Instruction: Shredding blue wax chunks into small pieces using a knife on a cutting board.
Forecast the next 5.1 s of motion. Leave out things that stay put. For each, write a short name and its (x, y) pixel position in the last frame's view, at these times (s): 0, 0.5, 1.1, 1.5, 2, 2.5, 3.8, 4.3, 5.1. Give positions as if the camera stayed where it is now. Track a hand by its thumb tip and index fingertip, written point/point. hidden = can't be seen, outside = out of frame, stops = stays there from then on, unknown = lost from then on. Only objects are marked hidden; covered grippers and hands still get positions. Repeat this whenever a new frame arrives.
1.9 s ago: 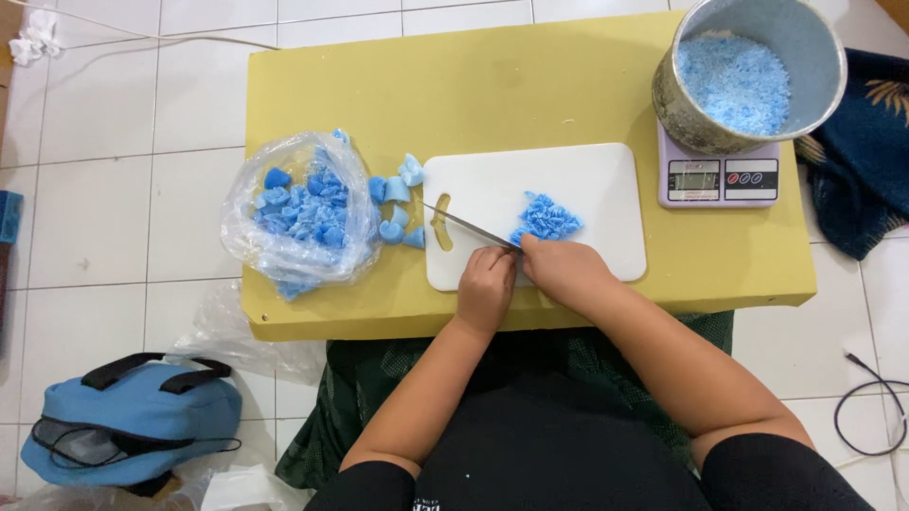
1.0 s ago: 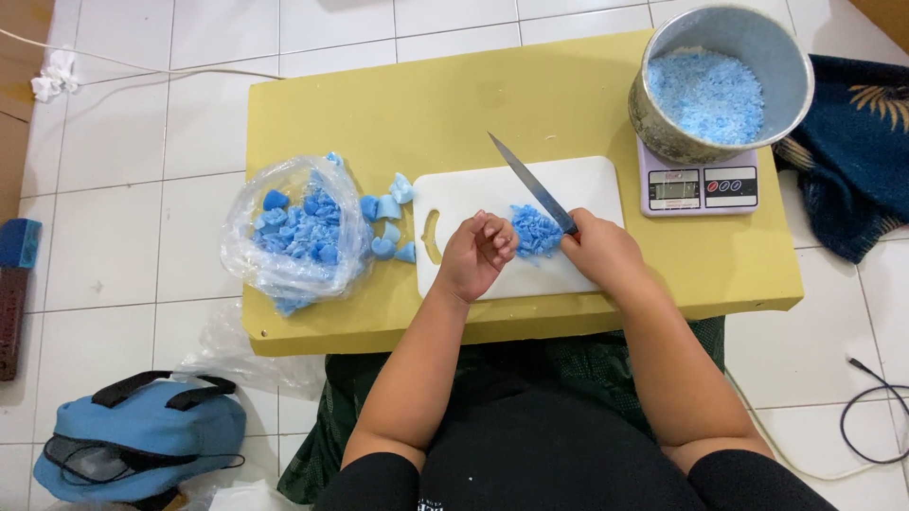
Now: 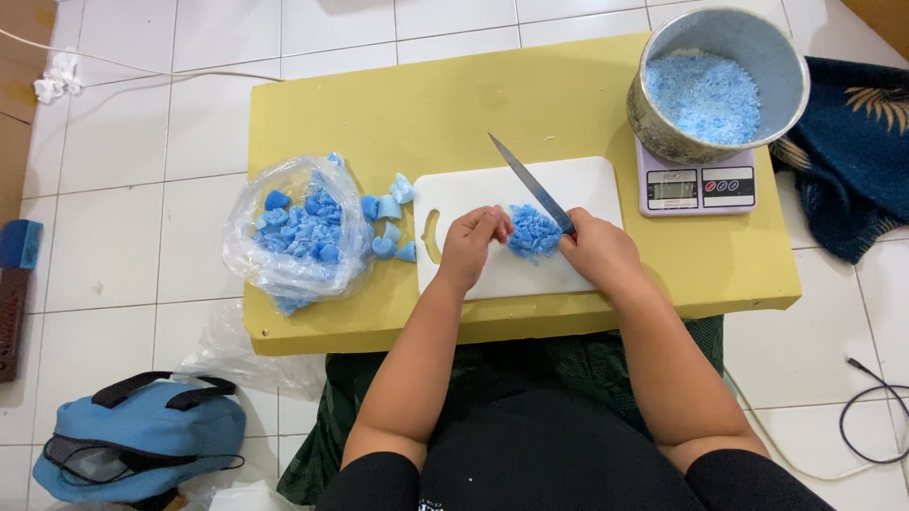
kitchen knife: (540, 192) (540, 191) (542, 189) (515, 263) (512, 239) (500, 238) stops
tapered blue wax chunk: (406, 251) (406, 251) (407, 249) (427, 239) (512, 257) stops
left hand: (496, 208)/(504, 238) (517, 228)/(517, 207) (404, 256)/(404, 240) (424, 247)/(422, 244) (515, 267)/(510, 262) stops
right hand: (564, 242)/(569, 228) (565, 239)/(569, 224) (566, 236)/(570, 223) (555, 291)/(560, 284) (556, 272)/(566, 269) (547, 269)/(554, 269) (545, 268)/(551, 268) (543, 265)/(554, 264) (543, 275)/(553, 274)

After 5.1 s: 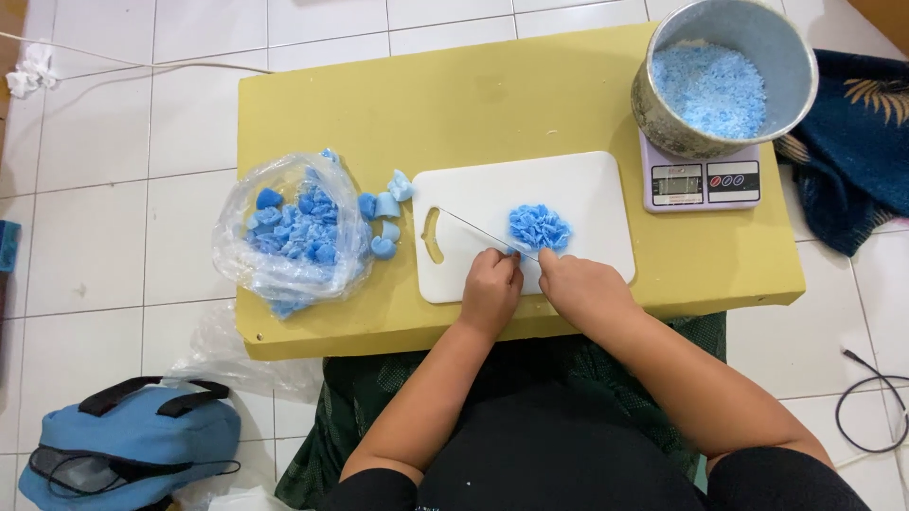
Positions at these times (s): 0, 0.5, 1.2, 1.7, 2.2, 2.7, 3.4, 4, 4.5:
kitchen knife: (498, 241) (484, 231) (496, 243) (480, 231) (506, 236) (499, 242) (478, 233) (477, 236) (490, 242)
right hand: (544, 276)/(554, 274) (525, 259)/(536, 255) (540, 273)/(549, 269) (530, 258)/(533, 252) (549, 274)/(560, 271) (542, 274)/(548, 273) (527, 271)/(529, 266) (521, 269)/(528, 266) (537, 280)/(544, 274)

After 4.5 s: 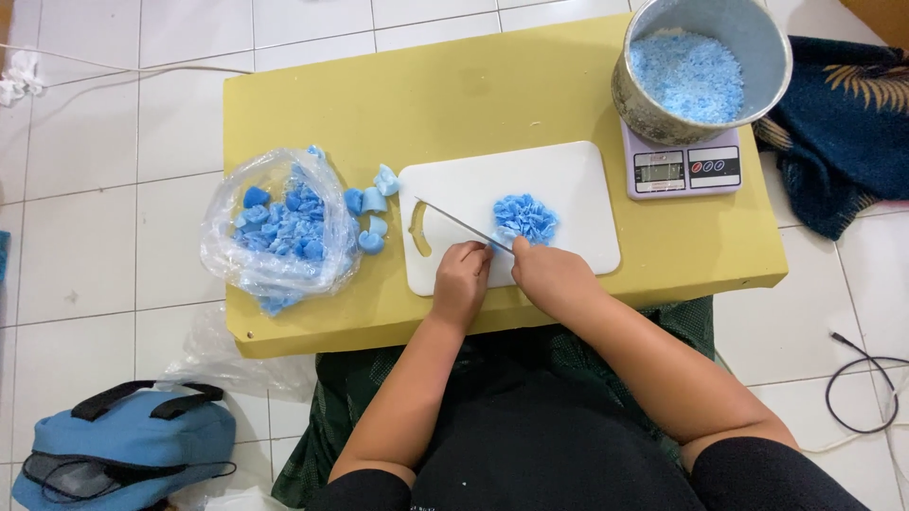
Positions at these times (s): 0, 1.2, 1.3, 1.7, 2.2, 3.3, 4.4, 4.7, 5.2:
kitchen knife: (476, 231) (468, 235) (466, 234) (456, 229) (464, 236) (484, 231) (468, 227) (475, 232) (458, 223)
right hand: (524, 268)/(530, 262) (510, 268)/(522, 263) (509, 269)/(521, 265) (500, 260)/(509, 254) (511, 268)/(519, 264) (525, 265)/(534, 264) (512, 262)/(518, 259) (519, 267)/(529, 266) (498, 260)/(507, 256)

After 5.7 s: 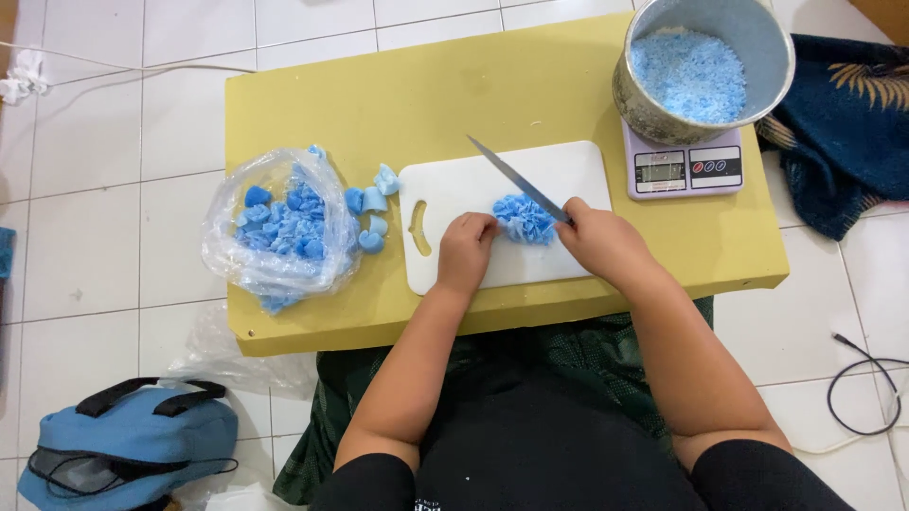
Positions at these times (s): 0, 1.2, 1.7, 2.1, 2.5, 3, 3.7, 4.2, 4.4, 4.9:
kitchen knife: (527, 186) (488, 218) (500, 228) (489, 232) (473, 219) (484, 229) (486, 227) (466, 218) (480, 227) (469, 223)
pale blue wax chunk: (378, 224) (385, 218) (482, 252) (497, 246) stops
left hand: (495, 225)/(494, 225) (391, 231)/(381, 208) (494, 261)/(483, 242) (499, 250)/(497, 248) stops
right hand: (561, 231)/(573, 228) (531, 258)/(535, 246) (543, 265)/(549, 259) (536, 276)/(542, 271) (515, 253)/(520, 251) (529, 273)/(536, 272) (530, 271)/(537, 270) (505, 253)/(514, 253) (524, 266)/(530, 259) (508, 258)/(518, 258)

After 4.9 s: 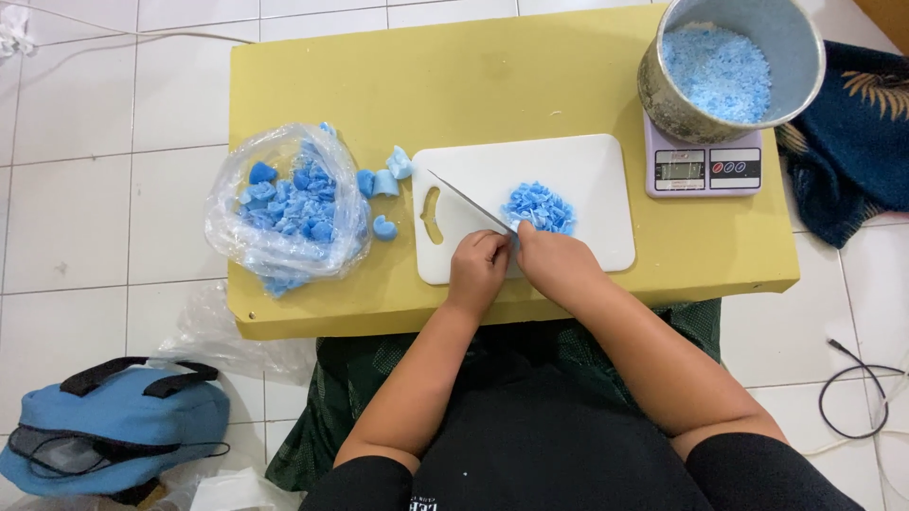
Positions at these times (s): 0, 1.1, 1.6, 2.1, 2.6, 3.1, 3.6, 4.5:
kitchen knife: (484, 212) (488, 215) (480, 215) (496, 222) (475, 214) (511, 224) (500, 222) (504, 221)
pale blue wax chunk: (511, 237) (512, 240) (511, 245) (507, 240) (507, 241) (496, 249) (507, 240) (509, 239)
right hand: (524, 249)/(533, 249) (528, 256)/(538, 254) (527, 255)/(531, 249) (538, 265)/(548, 262) (516, 254)/(526, 250) (550, 268)/(560, 267) (536, 266)/(547, 262) (543, 267)/(552, 266)

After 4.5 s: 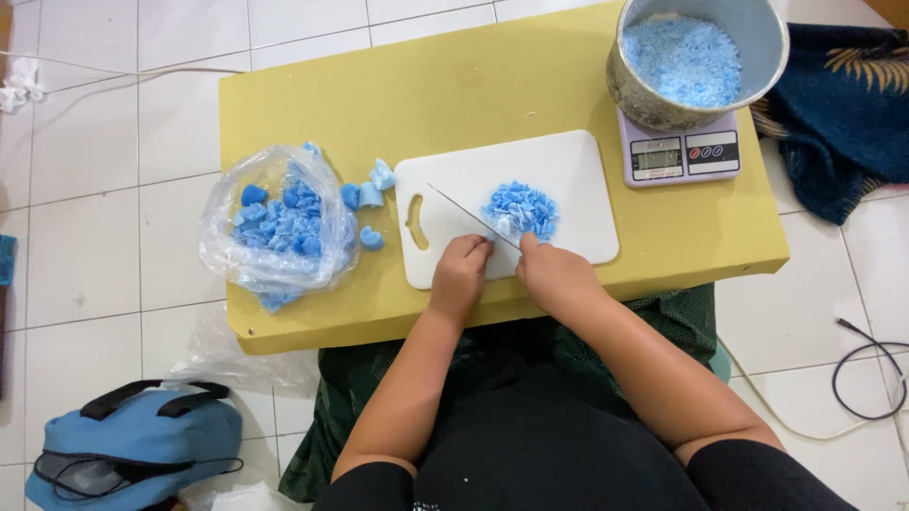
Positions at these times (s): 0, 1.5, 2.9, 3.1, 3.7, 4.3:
kitchen knife: (484, 223) (456, 210) (469, 221) (468, 225) (465, 220) (485, 222)
right hand: (526, 265)/(535, 263) (499, 249)/(507, 247) (514, 259)/(522, 255) (513, 266)/(523, 261) (507, 259)/(516, 253) (526, 266)/(535, 262)

